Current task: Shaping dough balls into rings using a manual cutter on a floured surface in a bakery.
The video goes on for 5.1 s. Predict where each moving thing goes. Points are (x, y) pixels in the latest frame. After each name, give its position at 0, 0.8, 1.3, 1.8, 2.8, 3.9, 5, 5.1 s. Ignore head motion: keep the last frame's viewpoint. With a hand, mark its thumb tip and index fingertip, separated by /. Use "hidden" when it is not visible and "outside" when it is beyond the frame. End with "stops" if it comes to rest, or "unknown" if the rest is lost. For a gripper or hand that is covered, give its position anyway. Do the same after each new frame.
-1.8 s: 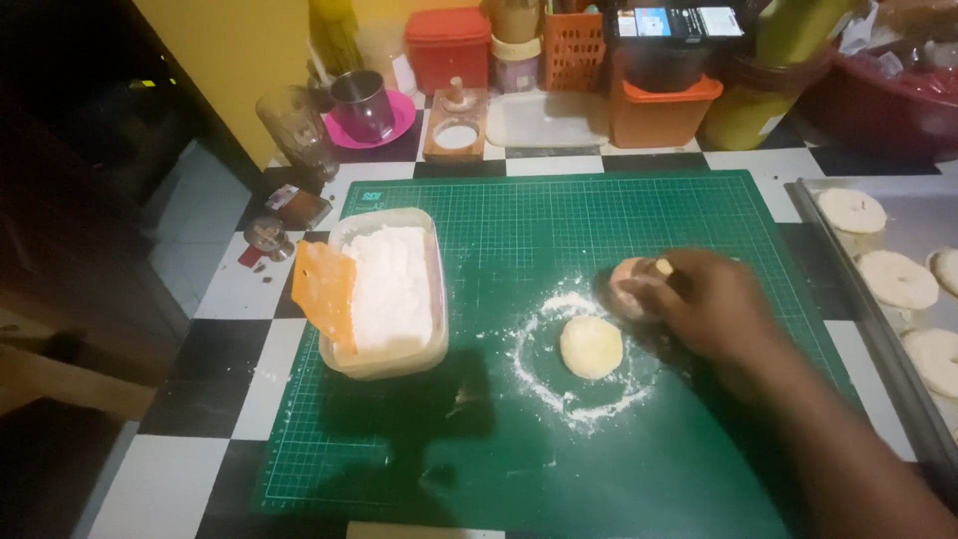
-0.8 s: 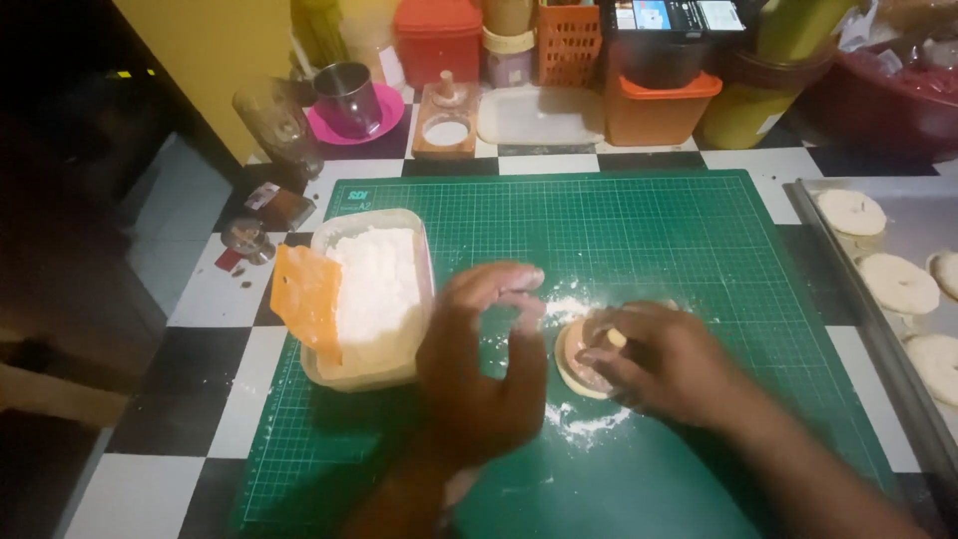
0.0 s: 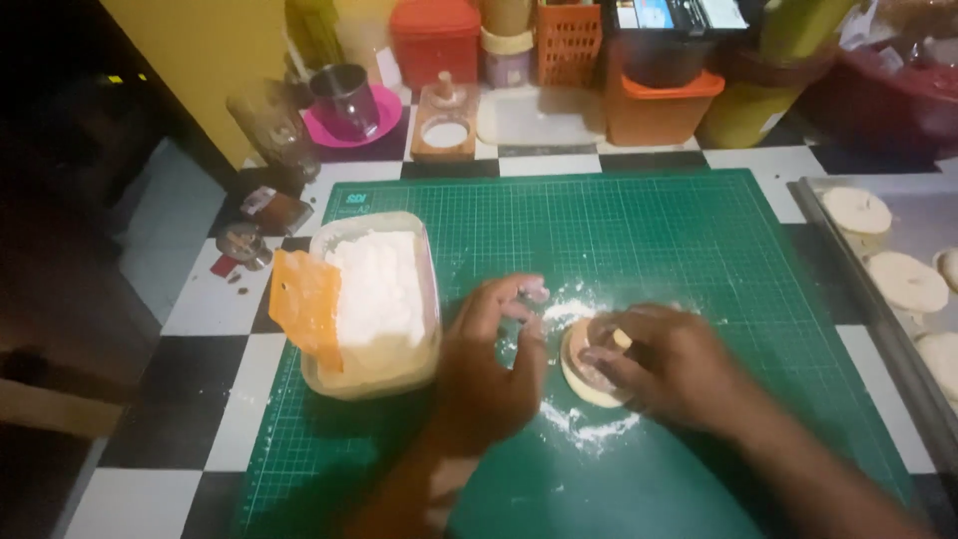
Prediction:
round wooden press with peg handle: (602, 353) (598, 367) (626, 338) (603, 354) (603, 375) (605, 362) (601, 372) (603, 373)
right hand: (593, 354)/(593, 343) (596, 359)/(594, 359) (625, 335)/(618, 334) (599, 344)/(600, 342) (602, 368)/(601, 373) (605, 358)/(600, 343) (603, 366)/(604, 373) (609, 364)/(608, 371)

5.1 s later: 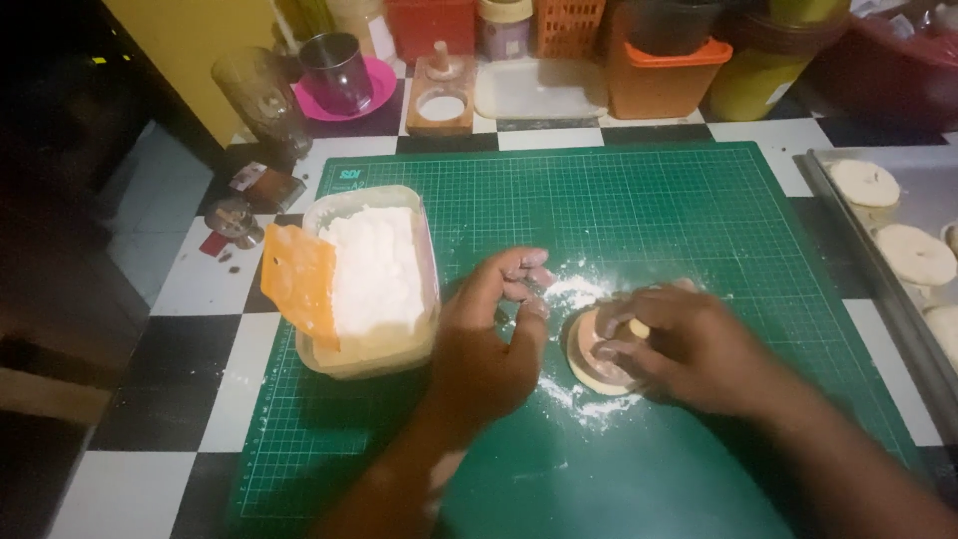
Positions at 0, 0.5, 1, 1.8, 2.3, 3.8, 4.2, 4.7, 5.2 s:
round wooden press with peg handle: (612, 346) (617, 353) (672, 269) (666, 265) stops
round piece of dough: (603, 359) (603, 359) (603, 359) (605, 347) (600, 342) (594, 339) (596, 345) (590, 340) (580, 344)
right hand: (614, 341)/(613, 349) (610, 350)/(614, 359) (694, 287)/(701, 255) (620, 360)/(643, 387) (621, 392)/(643, 388) (617, 393)/(604, 351) (615, 390)/(596, 350) (614, 386)/(607, 364) (613, 385)/(586, 355)

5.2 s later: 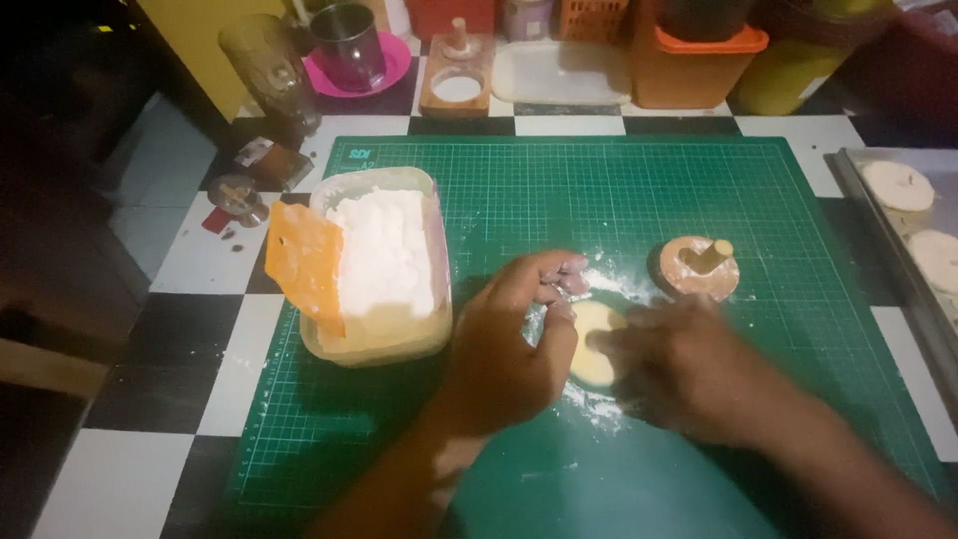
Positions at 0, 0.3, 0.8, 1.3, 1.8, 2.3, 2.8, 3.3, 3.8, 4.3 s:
round piece of dough: (599, 343) (607, 361) (614, 342) (606, 336) (611, 354) (616, 333) (614, 345) (615, 350) (624, 294) (604, 328)
right hand: (627, 386)/(601, 353) (623, 374)/(601, 359) (635, 365)/(631, 374) (627, 377)/(614, 353) (625, 363)/(619, 363) (639, 361)/(632, 362) (632, 379)/(620, 348) (632, 346)/(606, 309) (648, 335)/(643, 312) (636, 349)/(638, 360)

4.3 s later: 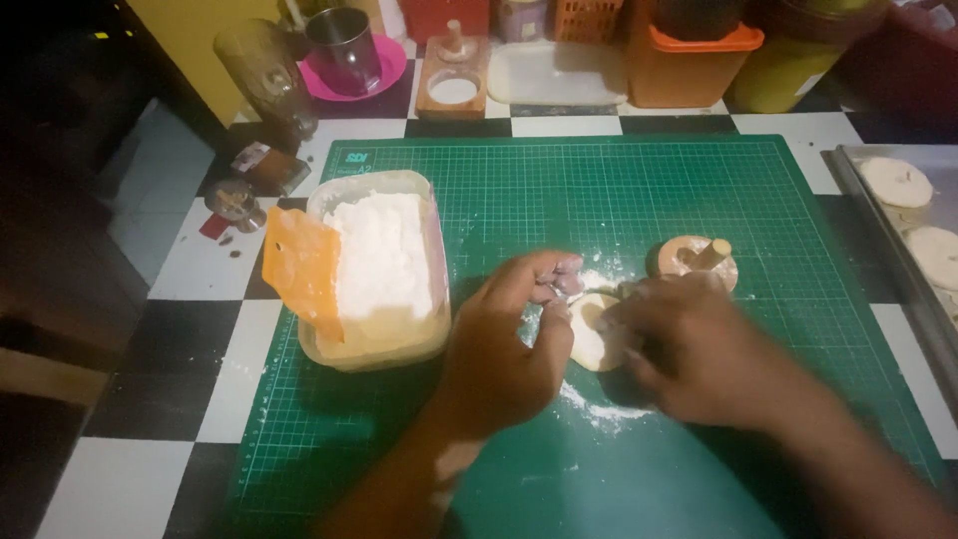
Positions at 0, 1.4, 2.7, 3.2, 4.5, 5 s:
round wooden press with peg handle: (696, 264) (696, 264) (685, 269) (590, 342) (620, 337) (686, 370)
round piece of dough: (599, 331) (596, 345) (602, 350) stops
right hand: (633, 350)/(635, 362) (627, 390)/(596, 363) (689, 273)/(697, 232) (602, 348)/(586, 332) (614, 338)/(612, 328) (665, 366)/(666, 377)

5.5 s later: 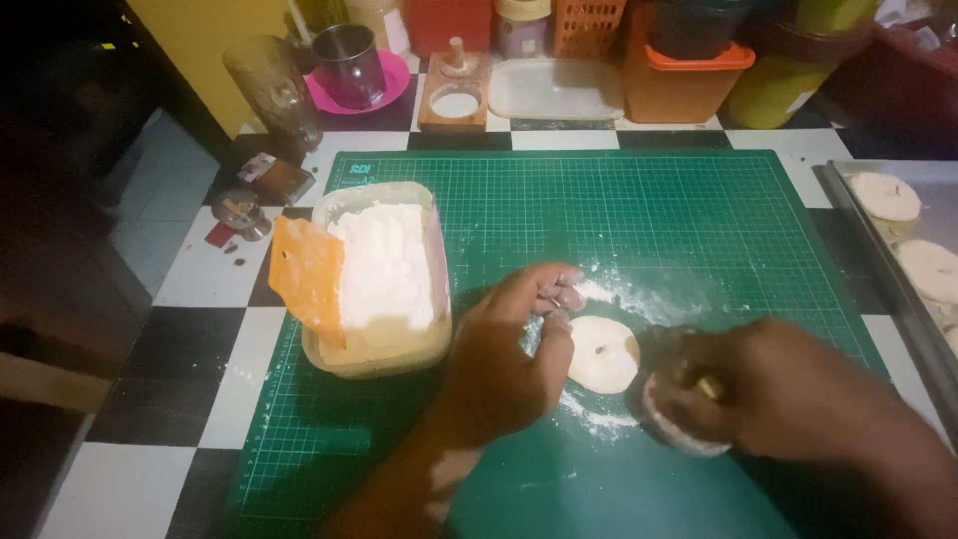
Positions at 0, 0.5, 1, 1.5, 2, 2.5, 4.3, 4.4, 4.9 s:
round wooden press with peg handle: (689, 407) (700, 349) (668, 310) (662, 329) (690, 340) hidden (687, 298) stops
small round yellow plastic holder: hidden hidden hidden hidden hidden hidden outside outside (566, 276)
right hand: (654, 399)/(658, 404) (677, 343)/(683, 354) (672, 315)/(670, 312) (663, 332)/(678, 331) (677, 344)/(704, 356) (654, 327)/(647, 297) outside outside (577, 321)/(598, 204)

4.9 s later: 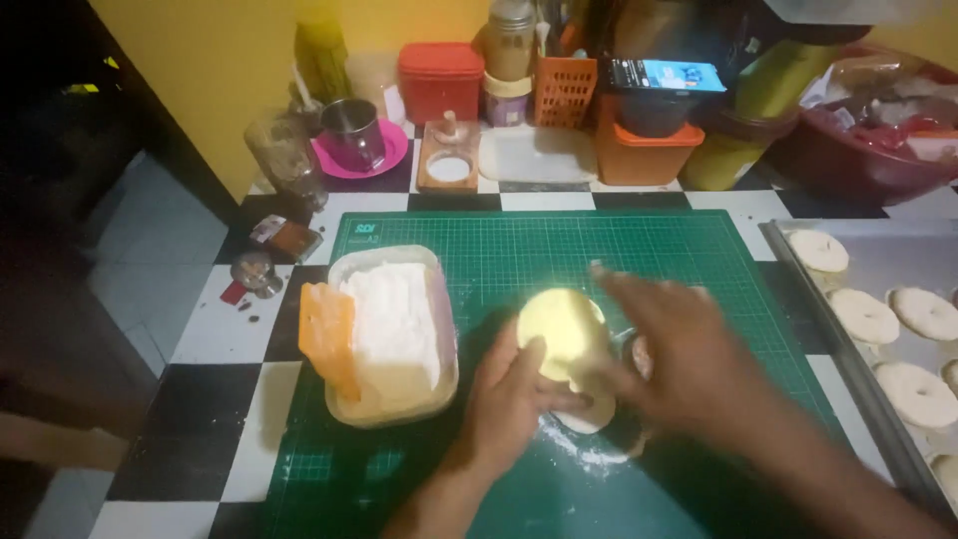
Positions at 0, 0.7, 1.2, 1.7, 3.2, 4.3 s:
round piece of dough: (587, 409) (586, 414) (632, 373) (598, 375) (595, 361) (951, 270)
small round yellow plastic holder: (561, 332) (543, 318) (569, 342) (594, 378) (592, 363) (936, 276)
left hand: (539, 337)/(556, 307) (536, 337)/(534, 317) (556, 368)/(540, 310) (592, 420)/(588, 353) (575, 351)/(585, 328) (892, 263)/(825, 261)
right hand: (574, 374)/(587, 272) (597, 406)/(593, 409) (628, 373)/(618, 365) (584, 358)/(607, 355) (616, 352)/(608, 347) outside

